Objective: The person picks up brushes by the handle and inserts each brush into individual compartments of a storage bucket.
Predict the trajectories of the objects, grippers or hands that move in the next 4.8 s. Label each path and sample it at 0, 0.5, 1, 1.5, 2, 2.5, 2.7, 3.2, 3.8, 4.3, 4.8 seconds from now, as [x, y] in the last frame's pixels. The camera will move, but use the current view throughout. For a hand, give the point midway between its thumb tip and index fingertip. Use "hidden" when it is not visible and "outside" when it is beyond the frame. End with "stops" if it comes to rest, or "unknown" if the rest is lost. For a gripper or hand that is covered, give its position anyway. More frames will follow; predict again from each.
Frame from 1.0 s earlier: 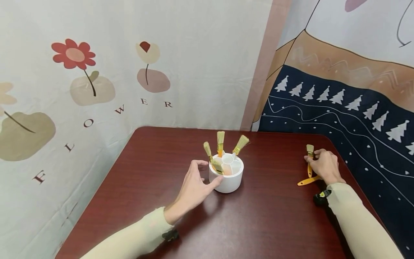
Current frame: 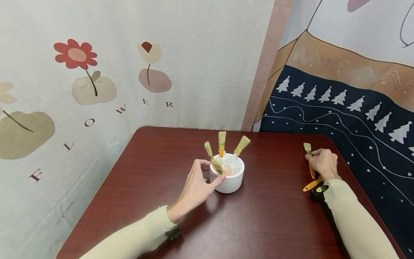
paintbrush with yellow handle: [310, 160] [308, 155] [303, 153] [297, 150] [292, 150] [286, 150] [282, 150] [274, 152] [263, 153] [252, 151] [241, 154]
right hand: [304, 156] [303, 149] [298, 148] [292, 145] [287, 145] [280, 146] [277, 146] [267, 148] [257, 150] [246, 151] [235, 156]

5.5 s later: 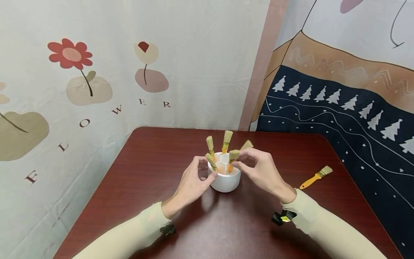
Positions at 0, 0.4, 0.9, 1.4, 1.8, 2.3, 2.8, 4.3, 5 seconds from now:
paintbrush with yellow handle: [232, 160] [231, 167] [230, 171] [231, 171] [224, 171] stops
right hand: [228, 163] [225, 169] [224, 175] [226, 176] [235, 172] [258, 164] [278, 160] [314, 173] [309, 170]

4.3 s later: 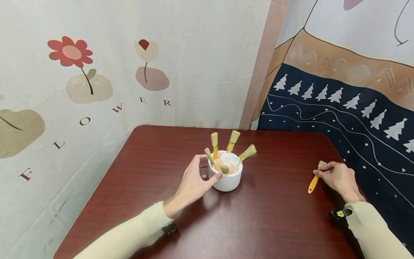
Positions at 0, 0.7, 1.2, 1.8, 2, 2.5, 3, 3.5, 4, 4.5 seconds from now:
paintbrush with yellow handle: [317, 177] [318, 176] [316, 174] [305, 167] [299, 164] [288, 161] [279, 159] [266, 158] [253, 156] [243, 155]
right hand: [315, 172] [310, 169] [305, 169] [294, 162] [289, 160] [279, 159] [271, 158] [260, 159] [248, 157] [239, 156]

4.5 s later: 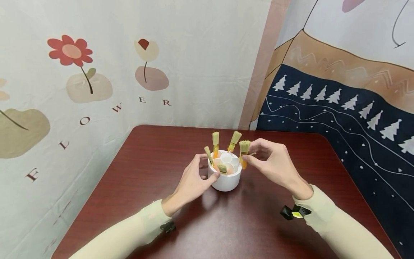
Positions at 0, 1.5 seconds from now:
paintbrush with yellow handle: [245, 155] [238, 165]
right hand: [239, 156] [234, 170]

